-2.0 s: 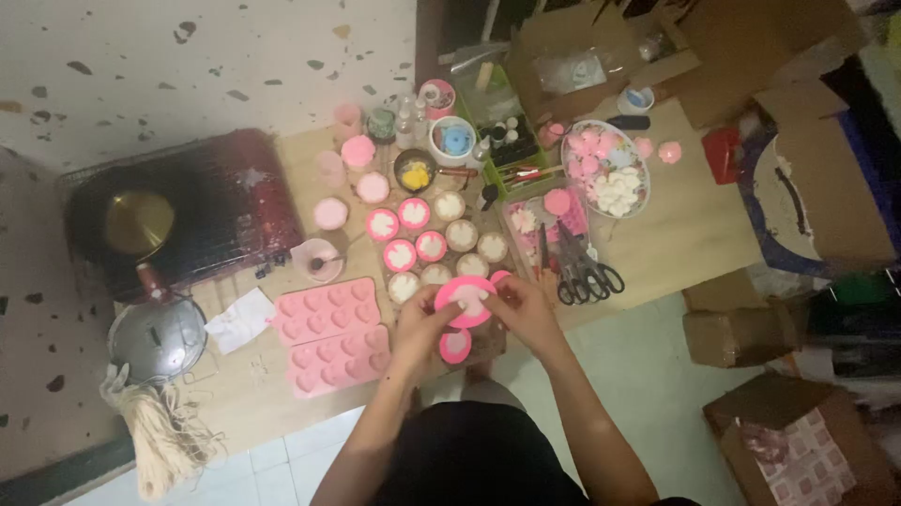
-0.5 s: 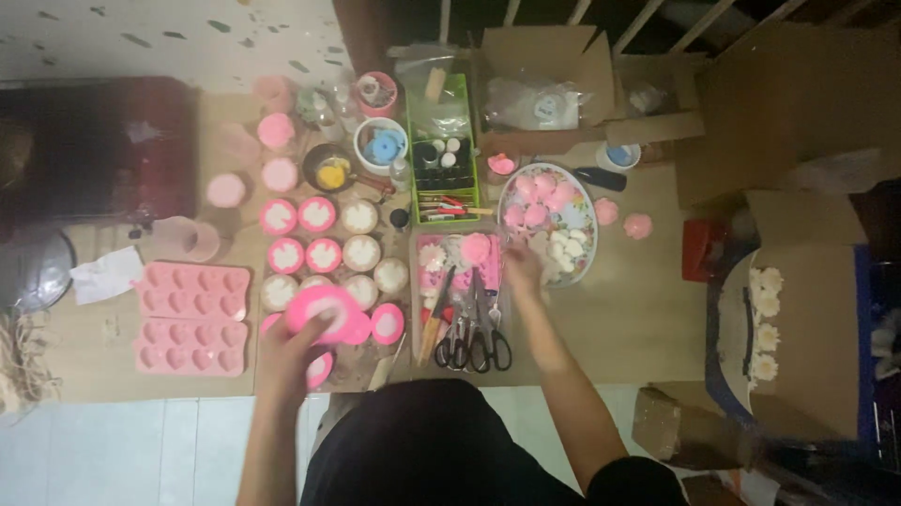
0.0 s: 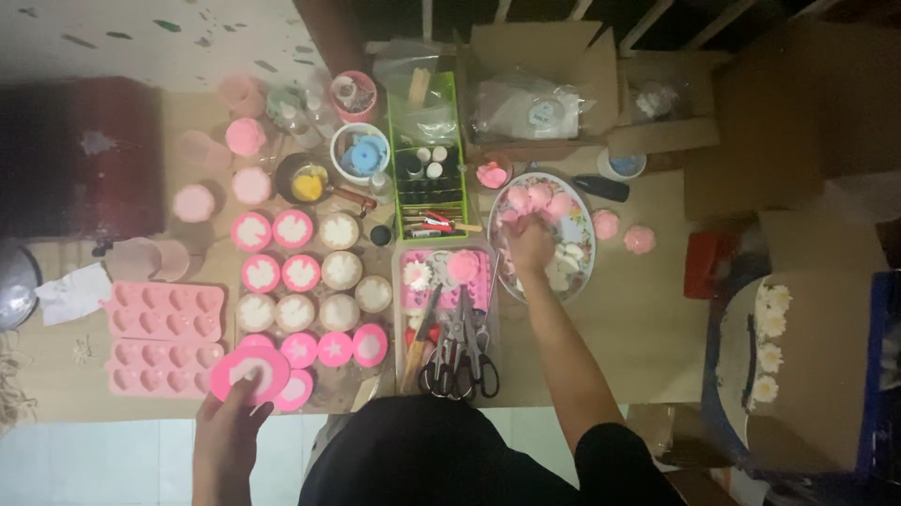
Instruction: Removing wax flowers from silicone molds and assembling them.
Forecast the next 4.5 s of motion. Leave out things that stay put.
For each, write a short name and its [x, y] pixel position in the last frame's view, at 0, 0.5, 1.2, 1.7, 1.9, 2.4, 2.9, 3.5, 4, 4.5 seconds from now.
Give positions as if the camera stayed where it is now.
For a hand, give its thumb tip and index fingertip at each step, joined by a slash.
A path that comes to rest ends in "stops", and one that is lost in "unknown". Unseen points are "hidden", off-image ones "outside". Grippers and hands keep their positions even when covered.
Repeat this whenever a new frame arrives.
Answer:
round pink silicone shell mold: [249, 375] [318, 344] [406, 362] [402, 356] [415, 369] [407, 360] [418, 374] [394, 394] [394, 396] [418, 356]
pale pink wax shell: [251, 375] [318, 340] [406, 371] [386, 382] [397, 399] [385, 400] [397, 410] [373, 434] [379, 440] [469, 370]
left hand: [245, 373]/[248, 361] [320, 352]/[318, 336] [407, 367]/[413, 351] [407, 371]/[408, 340] [410, 399]/[422, 358] [382, 347]/[399, 332] [380, 352]/[401, 342] [393, 329]/[409, 336] [401, 327]/[423, 330] [402, 319]/[416, 321]
right hand: [502, 226]/[517, 224] [517, 242]/[530, 235] [428, 347]/[422, 340] [440, 336]/[436, 320] [450, 315]/[444, 309] [439, 338]/[434, 306] [467, 333]/[438, 315] [419, 412]/[382, 396] [427, 412]/[403, 394] [507, 340]/[487, 312]

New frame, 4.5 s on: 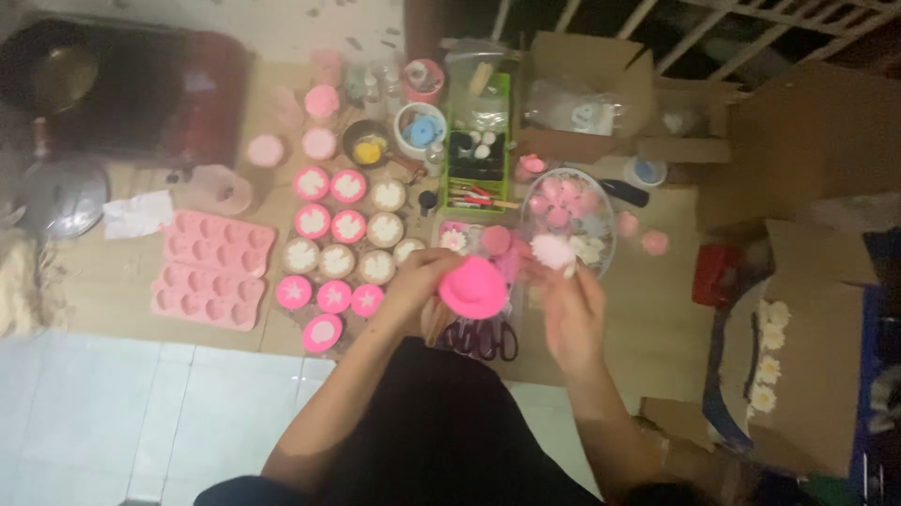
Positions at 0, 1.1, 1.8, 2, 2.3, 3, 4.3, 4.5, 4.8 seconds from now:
round pink silicone shell mold: [473, 288] [354, 338] [361, 331] stops
round pink silicone shell mold: [322, 332] [322, 332] [322, 332] [322, 332] [329, 316] [376, 279] [436, 300] [425, 292] [431, 299]
pale pink wax shell: [552, 252] [551, 216] stops
pale pink wax shell: [322, 332] [322, 332] [322, 332] [325, 324] [328, 316] [375, 277] [438, 309] [425, 297] [436, 310]
left hand: [459, 259]/[468, 266] [337, 337]/[334, 337] [362, 332]/[364, 316] [355, 320]/[354, 302] [329, 325]/[316, 315] [385, 281]/[381, 260] [437, 300]/[449, 277] [439, 283]/[439, 264] [435, 289]/[443, 278]
right hand: [564, 268]/[545, 247] [555, 225]/[559, 218] [565, 239]/[570, 230] [556, 241]/[561, 234] [531, 243]/[533, 237] [418, 279]/[416, 279] [484, 275]/[475, 257] [443, 305]/[461, 274] [445, 310]/[465, 271]

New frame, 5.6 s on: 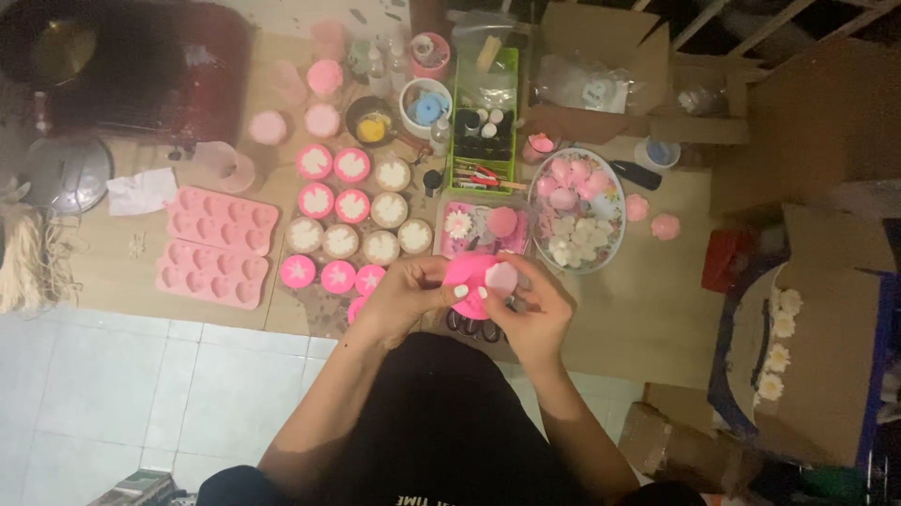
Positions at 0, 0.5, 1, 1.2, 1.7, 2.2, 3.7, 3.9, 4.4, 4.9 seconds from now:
round pink silicone shell mold: [473, 285] [437, 253] [294, 321] [288, 337] [290, 334] [320, 312] [313, 305] stops
round pink silicone shell mold: [406, 281] [406, 281] [406, 281] [406, 281] [406, 281] [406, 281] [476, 276] [477, 278] [476, 261] [477, 265]
pale pink wax shell: [501, 278] [540, 252] [553, 236] [563, 219] hidden hidden hidden hidden hidden hidden
pale pink wax scallop shell: [406, 279] [406, 279] [406, 279] [406, 279] [406, 279] [406, 279] [474, 279] [477, 282] [476, 263] [480, 271]
left hand: [463, 291]/[471, 277] [421, 258]/[424, 251] [305, 325]/[308, 317] [306, 351]/[295, 343] [292, 351]/[278, 347] [317, 326]/[312, 324] [443, 273]/[464, 265] [449, 282]/[469, 270] [440, 228]/[459, 236] [449, 232]/[468, 242]
right hand: [487, 293]/[504, 255] [566, 245]/[530, 231] [544, 240]/[545, 232] [556, 224]/[563, 213] [582, 222]/[587, 213] [540, 235]/[537, 224] [508, 277]/[479, 254] [500, 282]/[480, 248] [493, 288]/[488, 274] [488, 288]/[505, 237]

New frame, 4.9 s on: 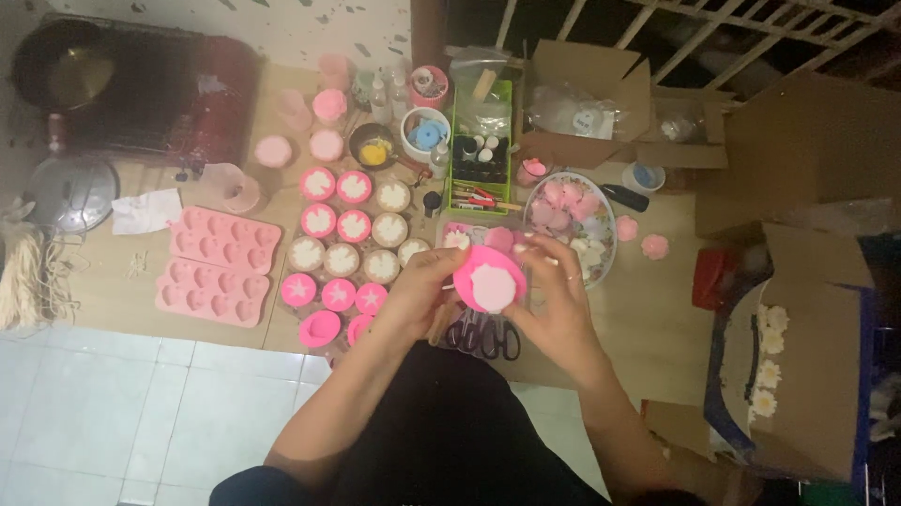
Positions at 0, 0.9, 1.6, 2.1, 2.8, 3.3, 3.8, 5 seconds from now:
round pink silicone shell mold: [490, 281] [503, 287] [503, 283] [495, 263] [369, 285] [405, 294] [399, 282] [399, 282]
round pink silicone starfish mold: [370, 298] [370, 298] [370, 298] [370, 298] [370, 298] [370, 298] [370, 298] [430, 267]
pale pink wax scallop shell: [493, 287] [501, 291] [558, 235] [578, 234] hidden hidden hidden hidden
pale wax starfish: [370, 298] [370, 298] [370, 298] [370, 298] [370, 298] [370, 298] hidden [430, 267]
left hand: [461, 249]/[479, 260] [482, 263]/[490, 274] [481, 262]/[485, 276] [460, 278]/[468, 280] [365, 308]/[365, 308] [405, 312]/[398, 313] [383, 307]/[362, 276] [430, 300]/[418, 231]
right hand: [502, 302]/[519, 253] [509, 311]/[509, 280] [575, 239]/[563, 233] [581, 235]/[582, 230] [583, 249]/[585, 242] [534, 259]/[533, 248] [515, 276]/[514, 264] [476, 246]/[457, 253]

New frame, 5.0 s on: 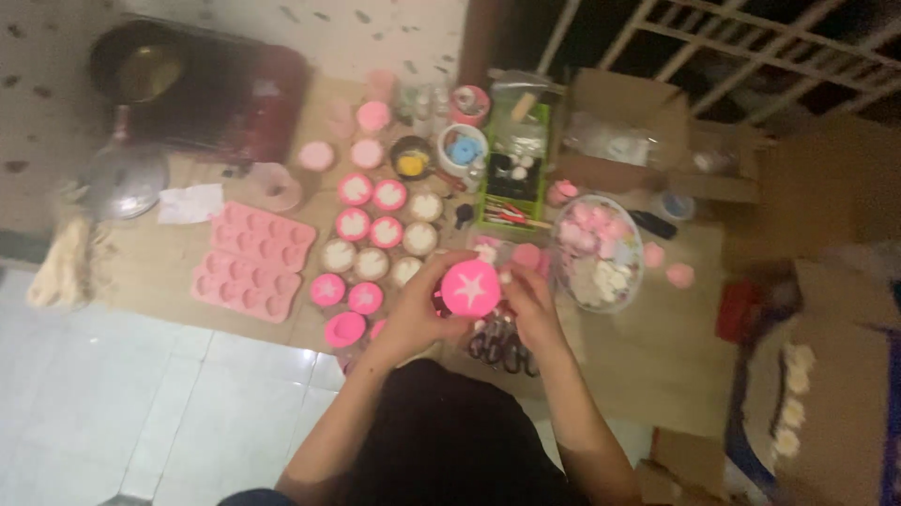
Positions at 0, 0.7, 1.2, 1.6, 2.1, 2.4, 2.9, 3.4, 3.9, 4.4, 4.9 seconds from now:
round pink silicone starfish mold: [470, 288] [549, 298] [557, 300] [564, 285] [563, 291] [565, 295] [567, 284] [563, 309] [563, 295] [567, 321] [579, 285]
pale wax starfish: [470, 288] [552, 293] [561, 294] [564, 281] [566, 287] [568, 291] [567, 280] [565, 302] [564, 288] [569, 314] [579, 287]
left hand: [473, 319]/[466, 252] [556, 304]/[562, 295] [568, 308]/[574, 292] [572, 295]/[573, 274] [575, 307]/[579, 285] [574, 301]/[575, 288] [573, 297]/[575, 278] [569, 318]/[572, 300] [579, 310]/[583, 291] [577, 331]/[579, 315] [558, 267]/[561, 273]
right hand: [515, 271]/[495, 277] [581, 309]/[566, 296] [586, 300]/[579, 299] [592, 294]/[588, 283] [593, 284]/[580, 282] [595, 291]/[593, 279] [599, 288]/[589, 284] [588, 300]/[586, 306] [595, 300]/[575, 283] [590, 306]/[586, 308] [573, 309]/[621, 287]

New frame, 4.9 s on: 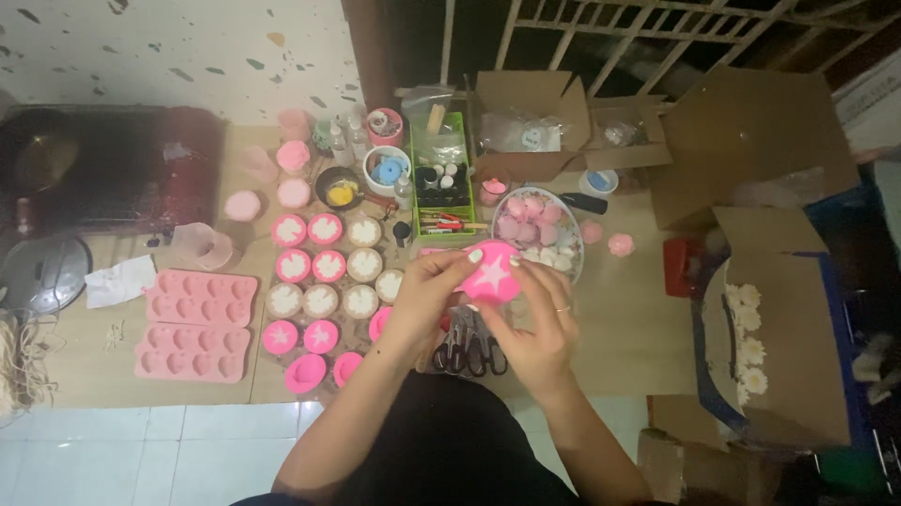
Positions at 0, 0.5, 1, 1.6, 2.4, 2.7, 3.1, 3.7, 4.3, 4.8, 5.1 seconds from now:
round pink silicone starfish mold: [491, 273] [496, 279] [494, 284] [488, 282] [461, 281] [443, 276] [350, 337] [342, 348] [349, 348] [356, 331] [356, 331]
pale wax starfish: [493, 274] [497, 281] [494, 285] [491, 285] [527, 269] [525, 267] [529, 249] [530, 232] hidden hidden hidden
left hand: [473, 260]/[480, 265] [466, 266]/[485, 267] [467, 262]/[487, 267] [470, 275]/[477, 277] [440, 272]/[451, 274] [423, 273]/[431, 275] [335, 338]/[342, 339] [325, 352]/[332, 350] [339, 360]/[336, 359] [348, 339]/[339, 332] [352, 344]/[331, 320]
right hand: [487, 297]/[518, 265] [482, 310]/[547, 260] [484, 309]/[533, 279] [484, 297]/[507, 266] [517, 269]/[520, 261] [520, 269]/[519, 260] [528, 254]/[528, 246] [533, 236]/[533, 228] [531, 264]/[534, 256] [535, 275]/[537, 268] [453, 290]/[457, 288]

